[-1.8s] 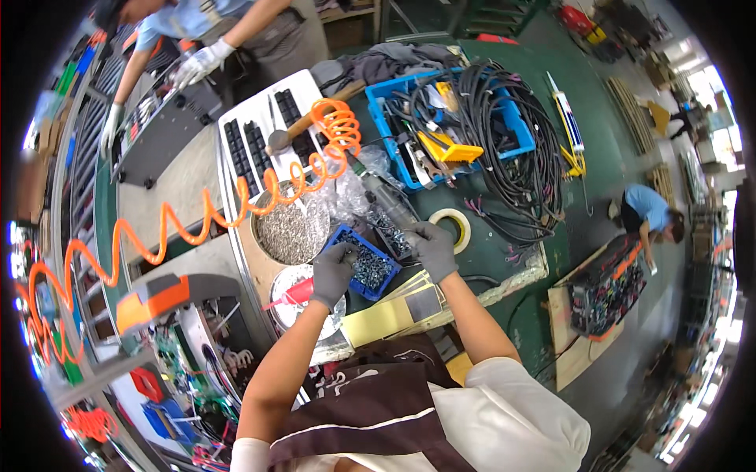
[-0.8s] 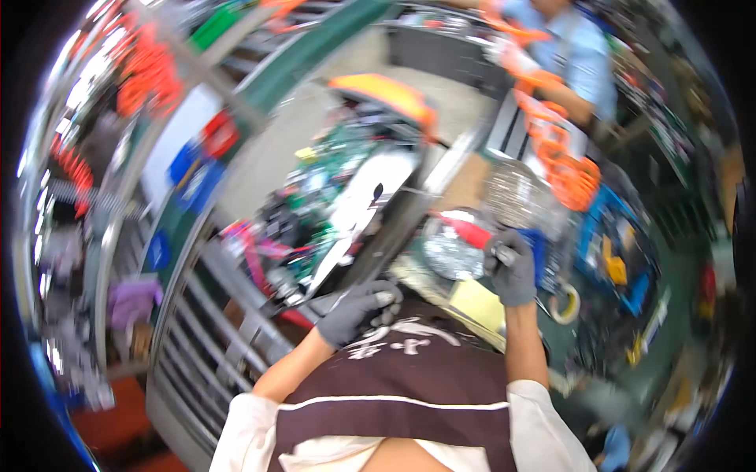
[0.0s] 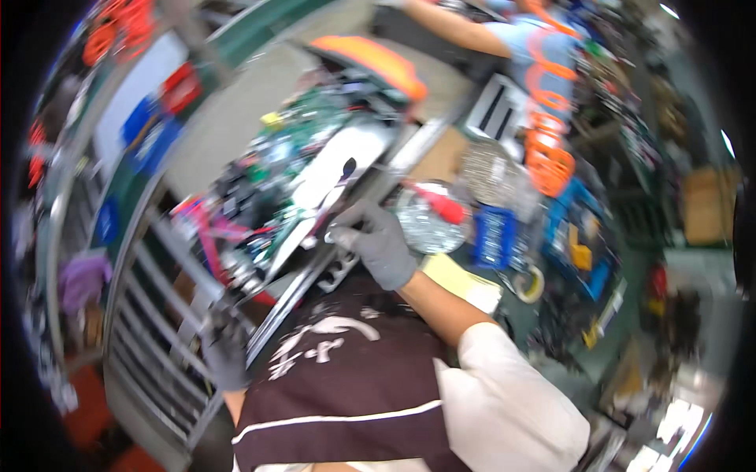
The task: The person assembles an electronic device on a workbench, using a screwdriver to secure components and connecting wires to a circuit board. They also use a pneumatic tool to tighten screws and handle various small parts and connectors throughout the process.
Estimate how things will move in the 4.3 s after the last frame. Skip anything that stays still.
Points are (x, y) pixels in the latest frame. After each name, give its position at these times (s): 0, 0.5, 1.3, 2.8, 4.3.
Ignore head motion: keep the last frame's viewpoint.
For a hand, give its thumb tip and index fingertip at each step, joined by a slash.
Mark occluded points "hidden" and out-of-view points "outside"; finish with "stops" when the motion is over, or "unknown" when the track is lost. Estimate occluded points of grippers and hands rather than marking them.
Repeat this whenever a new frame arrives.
pneumatic screwdriver: (534, 232) (534, 232) (534, 232) (557, 232) (609, 164)
orange coiled air hose: (546, 100) (546, 100) (546, 100) (543, 81) (608, 97)
left hand: (210, 320)/(215, 323) (195, 287)/(203, 275) (428, 208)/(439, 209) (481, 209)/(477, 211) (514, 145)/(521, 149)
right hand: (342, 236)/(344, 229) (533, 248)/(537, 249) (523, 259)/(526, 257) (541, 250)/(551, 234) (587, 149)/(612, 155)

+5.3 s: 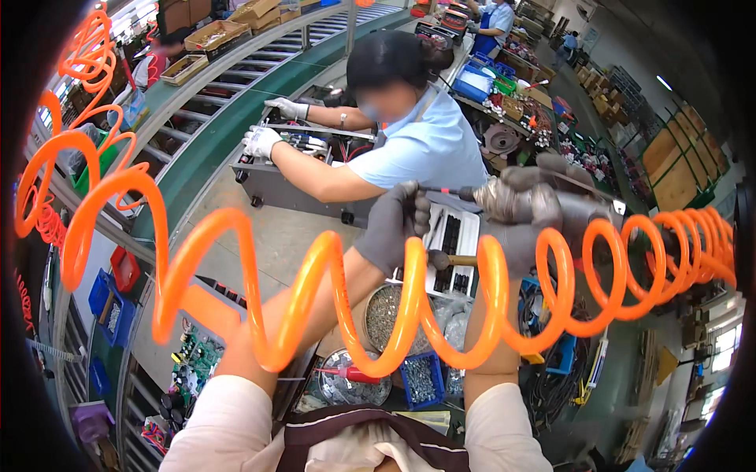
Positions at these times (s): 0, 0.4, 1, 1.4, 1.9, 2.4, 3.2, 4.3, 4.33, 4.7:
pneumatic screwdriver: (537, 206) (456, 104) (425, 85) (417, 88) (408, 83) (402, 83) (389, 79) (391, 74) (390, 76) (397, 82)
orange coiled air hose: (490, 295) (469, 161) (434, 145) (417, 129) (398, 129) (377, 111) (307, 84) (311, 114) (317, 117) (319, 115)
left hand: (413, 181)/(417, 191) (361, 135)/(366, 145) (372, 160)/(363, 141) (383, 156)/(376, 141) (370, 154)/(370, 146) (373, 154)/(368, 146) (371, 153)/(370, 148) (376, 155)/(371, 147) stops
right hand: (547, 200)/(575, 164) (430, 99)/(455, 78) (381, 96)/(394, 82) (380, 97)/(392, 88) (380, 88)/(392, 80) (384, 85)/(397, 78) (370, 86)/(381, 78) (371, 87)/(381, 83) (370, 87)/(381, 83) (379, 87)/(388, 84)

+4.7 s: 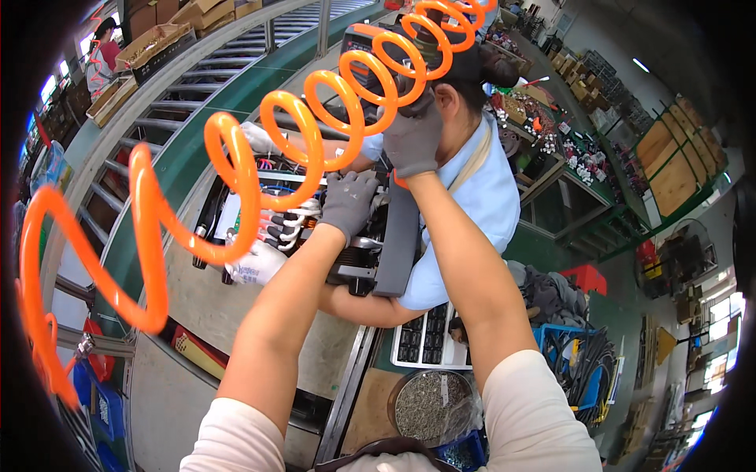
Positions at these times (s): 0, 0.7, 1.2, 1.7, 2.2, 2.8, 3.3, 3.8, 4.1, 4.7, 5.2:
pneumatic screwdriver: (415, 97) (555, 394) (554, 382) (539, 384) (585, 351) (473, 106) (429, 113) (430, 117) (432, 118) (393, 93) (398, 95)
orange coiled air hose: (289, 147) (456, 446) (429, 303) (371, 352) (465, 230) (397, 150) (360, 122) (365, 131) (361, 129) (324, 107) (289, 119)
left hand: (381, 198)/(371, 185) (400, 240)/(391, 214) (435, 440)/(438, 428) (401, 470)/(402, 463) (360, 443)/(353, 433) (365, 448)/(361, 443) (366, 453)/(362, 442) (366, 452)/(362, 443) (367, 450)/(361, 444) (344, 396)/(340, 389) (374, 206)/(356, 183)
right hand: (385, 106)/(399, 100) (541, 408)/(550, 380) (555, 393)/(561, 375) (538, 394)/(544, 377) (584, 347)/(579, 328) (438, 102)/(441, 85) (410, 105)/(417, 90) (407, 112)/(415, 98) (408, 113)/(418, 101) (371, 96)/(380, 94) (365, 113)/(370, 116)

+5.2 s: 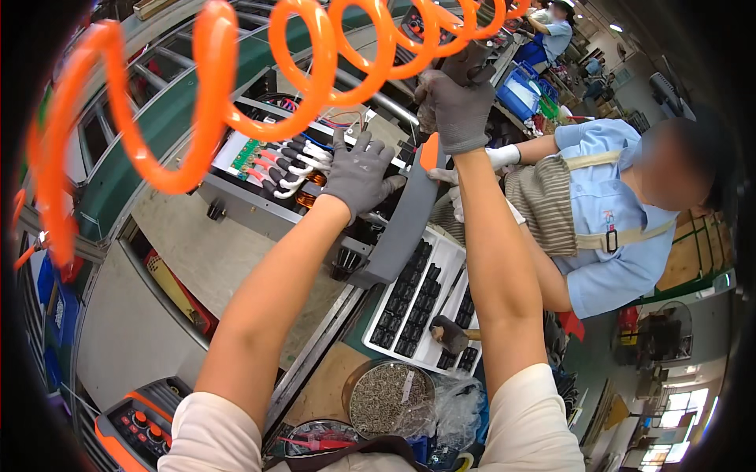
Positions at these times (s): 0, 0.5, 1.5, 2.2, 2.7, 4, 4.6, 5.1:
pneumatic screwdriver: (467, 68) (473, 69) (483, 82) (472, 68) (508, 126) (523, 381) (525, 397) (526, 412)
orange coiled air hose: (348, 53) (351, 38) (415, 55) (381, 68) (344, 158) (492, 306) (485, 467) (485, 467)
left hand: (398, 176)/(388, 147) (399, 174)/(387, 155) (399, 175)/(387, 156) (400, 174)/(388, 154) (399, 176)/(388, 156) outside unknown
right hand: (428, 74)/(432, 79) (434, 72)/(436, 72) (448, 76)/(455, 75) (439, 76)/(445, 76) (453, 132)/(465, 105) (514, 387)/(520, 374) (530, 403)/(543, 389) (433, 460)/(438, 453)

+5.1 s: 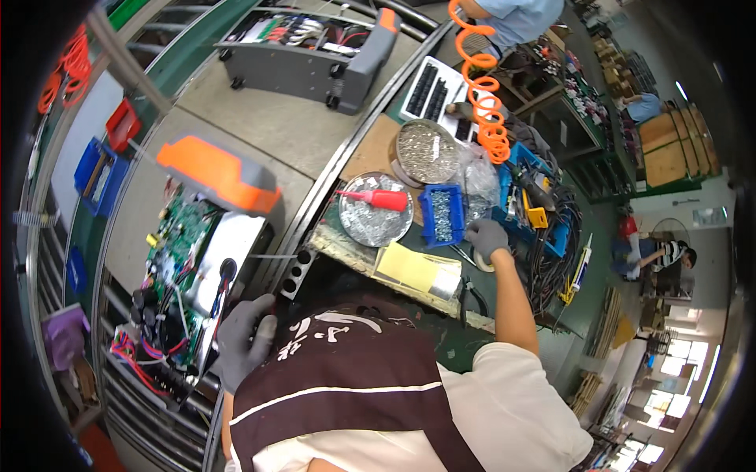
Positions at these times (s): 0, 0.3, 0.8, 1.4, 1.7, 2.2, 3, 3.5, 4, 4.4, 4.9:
left hand: (271, 320)/(268, 302) (411, 248)/(416, 238) (436, 235)/(434, 236) (433, 235)/(429, 237) (434, 235)/(432, 236) (456, 222)/(459, 222) (232, 398)/(231, 387) (191, 400)/(188, 391) (186, 396)/(185, 390) stops
right hand: (468, 233)/(471, 231) (466, 234)/(472, 232) (464, 233)/(467, 231) (481, 229)/(479, 224) (487, 229)/(488, 224) (494, 218)/(492, 213) (186, 375)/(181, 371) (189, 370)/(189, 367) (181, 374)/(177, 370) (167, 368)/(163, 364) (167, 366)/(160, 361)

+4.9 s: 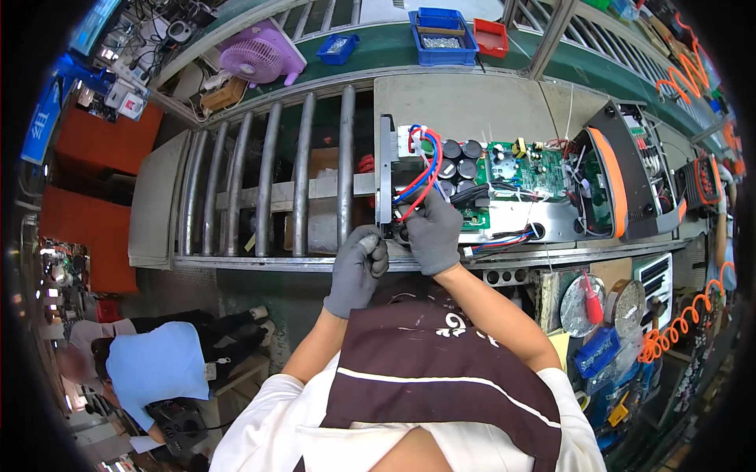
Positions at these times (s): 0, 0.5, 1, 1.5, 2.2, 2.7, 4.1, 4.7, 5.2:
right hand: (406, 204)/(407, 194) (426, 229)/(419, 208) (407, 240)/(404, 230) (400, 238)/(401, 235) (405, 213)/(407, 203) (405, 219)/(401, 209) (417, 217)/(414, 207) (408, 239)/(407, 231) (405, 234)/(405, 224)

